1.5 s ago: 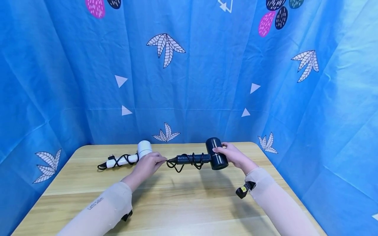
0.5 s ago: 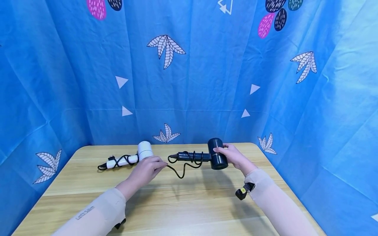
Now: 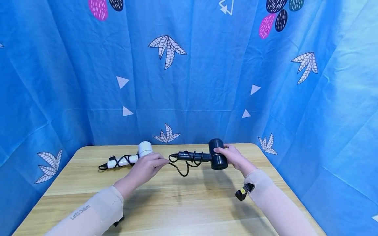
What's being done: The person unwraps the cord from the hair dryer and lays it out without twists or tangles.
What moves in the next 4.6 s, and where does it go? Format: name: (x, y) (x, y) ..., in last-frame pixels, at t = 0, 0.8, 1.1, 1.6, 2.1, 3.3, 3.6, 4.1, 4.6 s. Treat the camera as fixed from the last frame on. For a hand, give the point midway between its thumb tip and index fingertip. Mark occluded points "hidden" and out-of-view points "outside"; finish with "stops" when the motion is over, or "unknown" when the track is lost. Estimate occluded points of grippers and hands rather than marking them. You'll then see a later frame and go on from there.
left hand: (164, 165) (167, 159) (168, 156) (170, 151) (172, 146) (167, 141) (164, 145) (157, 151) (152, 159)

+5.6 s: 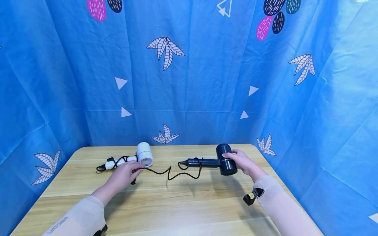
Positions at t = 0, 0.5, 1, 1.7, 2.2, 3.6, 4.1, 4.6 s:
left hand: (141, 170) (138, 171) (135, 173) (134, 179) (134, 185) (134, 188) (135, 186) (139, 177)

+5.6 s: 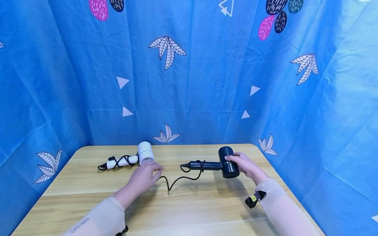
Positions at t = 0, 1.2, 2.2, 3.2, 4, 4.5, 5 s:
left hand: (160, 172) (179, 175) (182, 179) (178, 174) (173, 163) (172, 164) (175, 171)

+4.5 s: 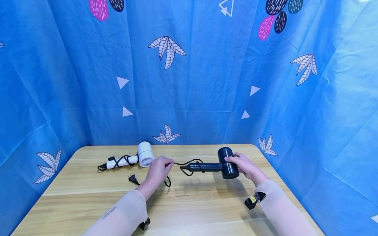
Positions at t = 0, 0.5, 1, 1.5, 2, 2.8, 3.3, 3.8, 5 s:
left hand: (172, 164) (175, 171) (176, 179) (176, 181) (174, 180) (170, 164) (166, 154) (162, 149) (161, 171)

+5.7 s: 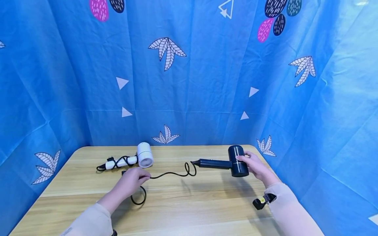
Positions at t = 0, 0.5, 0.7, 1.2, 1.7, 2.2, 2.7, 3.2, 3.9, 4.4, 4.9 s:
black hair dryer with cord: (230, 165) (237, 164) (239, 164) (243, 167) (250, 170) (256, 175) (257, 179) (256, 182) stops
left hand: (147, 178) (136, 176) (134, 176) (128, 174) (125, 175) (120, 178) (120, 185) (120, 188) (117, 192) (114, 194) (117, 192)
right hand: (237, 155) (243, 155) (245, 155) (250, 157) (256, 161) (262, 166) (262, 170) (261, 174) stops

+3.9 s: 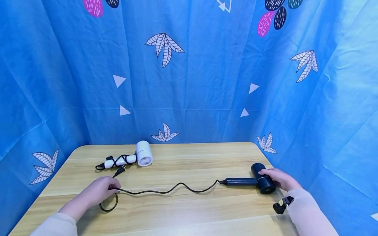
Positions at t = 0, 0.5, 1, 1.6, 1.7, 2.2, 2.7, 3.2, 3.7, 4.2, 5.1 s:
left hand: (116, 192) (112, 194) (116, 192) (119, 189) (119, 188) (121, 189) (117, 192) (108, 194) (96, 198) (89, 200) (90, 198)

